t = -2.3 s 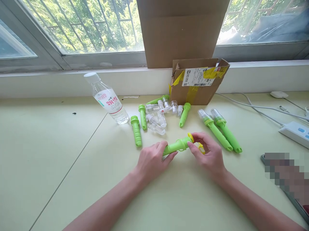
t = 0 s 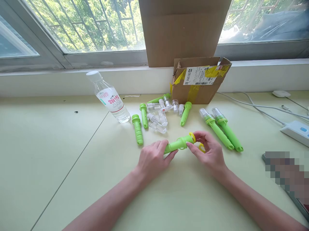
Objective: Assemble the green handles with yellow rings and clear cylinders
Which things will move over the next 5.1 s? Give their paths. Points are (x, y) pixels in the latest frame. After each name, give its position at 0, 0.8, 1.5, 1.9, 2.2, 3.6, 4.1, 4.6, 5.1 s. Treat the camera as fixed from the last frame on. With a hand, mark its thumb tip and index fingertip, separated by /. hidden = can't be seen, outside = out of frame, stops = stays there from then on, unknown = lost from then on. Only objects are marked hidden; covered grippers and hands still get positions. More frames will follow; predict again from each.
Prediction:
left hand: (175, 150)/(168, 147) (174, 150)/(167, 147) (175, 151)/(168, 148) (175, 151)/(168, 147) (175, 152)/(169, 148) (175, 148)/(165, 161) (176, 149)/(165, 162) (175, 149)/(165, 162) (174, 147)/(169, 160)
right hand: (189, 145)/(192, 137) (188, 145)/(192, 140) (189, 146)/(196, 145) (189, 146)/(195, 144) (190, 146)/(196, 147) (188, 147)/(192, 145) stops

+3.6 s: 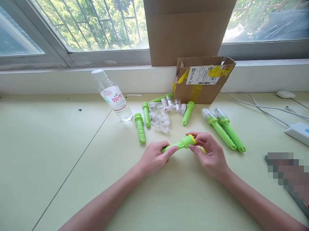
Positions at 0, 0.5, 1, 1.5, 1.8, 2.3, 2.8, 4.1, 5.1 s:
left hand: (177, 146)/(168, 159) (178, 147)/(167, 159) (177, 147)/(167, 159) (176, 145)/(171, 158) (179, 154)/(170, 150) (178, 149)/(175, 156) (180, 153)/(170, 151) stops
right hand: (191, 145)/(195, 143) (190, 145)/(196, 144) (190, 145)/(194, 146) (190, 146)/(194, 145) (191, 145)/(195, 145) (191, 146)/(196, 144) (190, 147)/(195, 146) (188, 150)/(195, 146) (186, 151)/(194, 146)

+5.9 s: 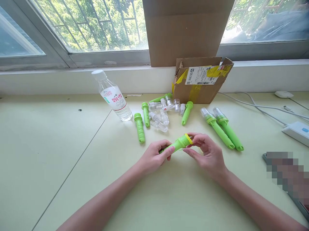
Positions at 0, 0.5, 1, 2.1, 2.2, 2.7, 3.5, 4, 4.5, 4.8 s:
left hand: (176, 147)/(174, 156) (180, 154)/(173, 151) (176, 150)/(174, 149) (179, 155)/(173, 153) (180, 156)/(172, 151) (179, 153)/(175, 156) (181, 156)/(170, 150) (179, 152)/(176, 155) (180, 155)/(174, 154) (177, 150)/(177, 160)

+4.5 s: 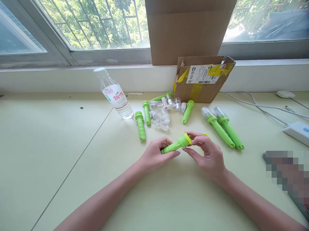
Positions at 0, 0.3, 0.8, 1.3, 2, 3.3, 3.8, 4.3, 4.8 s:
left hand: (181, 153)/(174, 152) (178, 148)/(177, 158) (180, 155)/(171, 150) (179, 150)/(175, 150) (179, 151)/(175, 151) (182, 153)/(175, 150) (181, 152)/(175, 152) (179, 148)/(179, 157) (178, 147)/(178, 155)

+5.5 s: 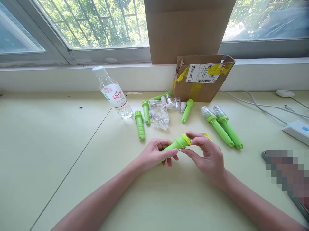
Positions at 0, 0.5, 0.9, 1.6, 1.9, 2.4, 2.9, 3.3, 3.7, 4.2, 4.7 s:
yellow ring: (186, 139) (188, 139) (192, 134) stops
left hand: (180, 152)/(179, 156) (179, 149)/(180, 155) (179, 151)/(173, 144) (177, 144)/(173, 146) (176, 143)/(172, 149) (178, 148)/(171, 144) (176, 145)/(170, 146) (174, 142)/(171, 148) (178, 147)/(171, 143) (177, 146)/(170, 146) (176, 142)/(170, 148)
right hand: (185, 150)/(192, 146) (187, 149)/(193, 147) (189, 144)/(195, 141) stops

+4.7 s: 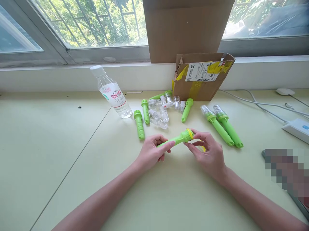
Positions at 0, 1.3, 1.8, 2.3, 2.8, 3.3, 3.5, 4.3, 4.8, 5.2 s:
left hand: (175, 142)/(169, 147) (175, 142)/(173, 148) (179, 149)/(171, 144) (179, 149)/(173, 149) (176, 144)/(174, 153) (179, 149)/(172, 146) (178, 147)/(173, 147) (178, 146)/(174, 156) (179, 149)/(172, 146) (178, 148)/(174, 149)

